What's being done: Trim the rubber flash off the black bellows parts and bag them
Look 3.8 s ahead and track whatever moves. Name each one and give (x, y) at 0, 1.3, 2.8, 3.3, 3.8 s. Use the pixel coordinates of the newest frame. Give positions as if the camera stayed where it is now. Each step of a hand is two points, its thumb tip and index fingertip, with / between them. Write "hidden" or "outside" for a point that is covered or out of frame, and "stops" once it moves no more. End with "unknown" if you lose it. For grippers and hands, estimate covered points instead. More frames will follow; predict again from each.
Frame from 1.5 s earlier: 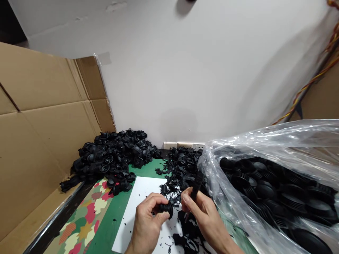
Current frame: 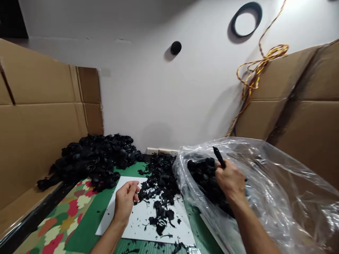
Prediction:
black-handled trimming tool: (221, 159) (166, 164) (158, 186) (145, 210) (163, 152)
left hand: (138, 181)/(139, 186) (159, 169)/(158, 166) (127, 201)/(133, 195) (128, 213)/(136, 208) (138, 187)/(139, 166)
right hand: (216, 160)/(212, 163) (161, 167)/(163, 168) (152, 188)/(154, 196) (149, 216)/(144, 212) (154, 155)/(156, 159)

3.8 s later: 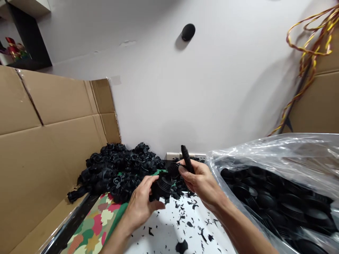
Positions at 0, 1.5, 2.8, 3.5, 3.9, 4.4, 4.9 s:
black-handled trimming tool: (188, 162) (202, 199) (203, 198) (199, 197) (203, 194) (209, 203) (209, 203)
black rubber bellows part: (163, 186) (184, 216) (185, 212) (177, 211) stops
left hand: (162, 201)/(159, 175) (187, 229)/(184, 212) (186, 218)/(183, 203) (179, 211)/(176, 204) (180, 213)/(175, 203) (180, 218)/(173, 202) (180, 219)/(176, 203)
right hand: (176, 166)/(180, 170) (191, 206)/(197, 210) (191, 199)/(198, 210) (186, 198)/(196, 208) (192, 193)/(193, 198) (193, 199)/(191, 199) (191, 201)/(190, 202)

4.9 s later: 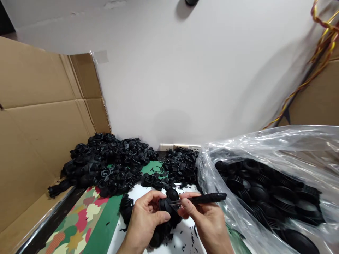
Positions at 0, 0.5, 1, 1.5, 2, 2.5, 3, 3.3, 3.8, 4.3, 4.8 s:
black-handled trimming tool: (201, 199) (190, 216) (208, 190) (187, 196) (159, 215) (164, 208) (169, 201) (179, 195) (185, 190) (186, 195) (184, 197)
black rubber bellows part: (167, 207) (164, 207) (162, 203) (160, 201) (156, 204) (147, 187) (148, 189) (124, 179) (144, 188) (151, 187) (144, 184)
left hand: (170, 217)/(166, 200) (172, 218)/(166, 201) (166, 205)/(159, 193) (161, 196)/(159, 192) (164, 200)/(160, 198) (148, 178)/(146, 180) (154, 187)/(146, 181) (120, 174)/(123, 173) (138, 179)/(146, 177) (148, 181)/(153, 181) (140, 181)/(153, 184)
right hand: (183, 198)/(181, 197) (175, 206)/(171, 210) (190, 187)/(189, 192) (181, 197)/(173, 191) (168, 210)/(164, 216) (176, 203)/(171, 211) (177, 201)/(175, 209) (183, 197)/(182, 204) (179, 187)/(176, 191) (174, 196)/(176, 206) (173, 200)/(177, 209)

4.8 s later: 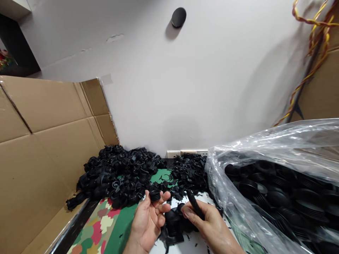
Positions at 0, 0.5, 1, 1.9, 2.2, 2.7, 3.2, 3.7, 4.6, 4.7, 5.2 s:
black-handled trimming tool: (195, 205) (199, 204) (197, 205) (196, 205) (197, 204) (210, 196) (208, 206) (211, 213) (215, 208) (213, 210) (209, 226)
black rubber bellows part: (154, 193) (175, 206) (177, 208) (176, 211) (176, 211) (174, 213) (177, 215) (178, 218) (182, 219) (182, 220) (178, 222)
left hand: (150, 190)/(162, 193) (181, 213)/(175, 197) (184, 218)/(178, 200) (180, 214)/(176, 204) (178, 213)/(176, 204) (178, 214)/(179, 211) (184, 220)/(183, 214) (183, 223)/(183, 215) (187, 225)/(187, 217) (188, 225)/(188, 219) (188, 226)/(187, 224)
right hand: (184, 209)/(189, 218) (184, 202)/(184, 213) (181, 208)/(184, 214) (182, 209)/(187, 218) (182, 209)/(187, 216) (199, 195)/(194, 191) (194, 206)/(194, 206) (195, 215)/(195, 210) (199, 210)/(198, 208) (196, 214)/(197, 211) (194, 221)/(191, 227)

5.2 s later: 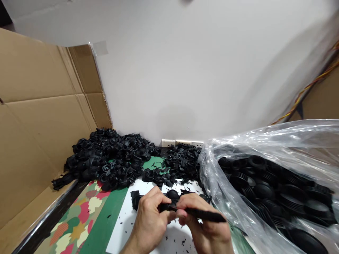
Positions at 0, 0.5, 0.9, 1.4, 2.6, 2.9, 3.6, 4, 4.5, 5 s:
black-handled trimming tool: (197, 213) (209, 193) (205, 188) (182, 201) (189, 195) (190, 196) (209, 196) (202, 199) (204, 218) (217, 189)
black rubber bellows part: (166, 207) (167, 205) (170, 200) (168, 197) (169, 197) (170, 200) (165, 199) (164, 201) (165, 205) (168, 206)
left hand: (175, 211)/(174, 209) (172, 210)/(173, 205) (173, 207)/(170, 196) (177, 202)/(169, 195) (174, 203)/(171, 193) (176, 212)/(175, 193) (166, 204)/(169, 198) (167, 206)/(170, 199) (170, 207)/(173, 203) (172, 209)/(174, 203)
right hand: (182, 208)/(179, 214) (194, 193)/(192, 192) (194, 187)/(191, 196) (172, 207)/(172, 210) (174, 198)/(175, 206) (175, 201)/(178, 209) (195, 194)/(185, 189) (186, 201)/(184, 196) (180, 210)/(178, 212) (200, 186)/(198, 185)

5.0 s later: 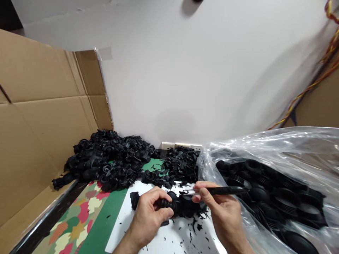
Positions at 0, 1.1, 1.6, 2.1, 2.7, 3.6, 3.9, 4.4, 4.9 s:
black-handled trimming tool: (215, 190) (204, 213) (211, 195) (207, 200) (202, 203) (206, 199) (200, 203) (220, 198) (203, 191)
left hand: (171, 209)/(173, 204) (173, 213)/(174, 212) (174, 211)/(173, 206) (172, 210)/(173, 204) (173, 210)/(173, 207) (172, 209)/(173, 205) (174, 209)/(173, 207) (171, 213)/(173, 211) (174, 207)/(169, 193)
right hand: (199, 187)/(197, 187) (186, 208)/(183, 214) (197, 194)/(194, 194) (192, 200)/(190, 201) (187, 204)/(185, 202) (191, 199)/(189, 198) (185, 206)/(183, 203) (203, 191)/(200, 192) (193, 188)/(187, 195)

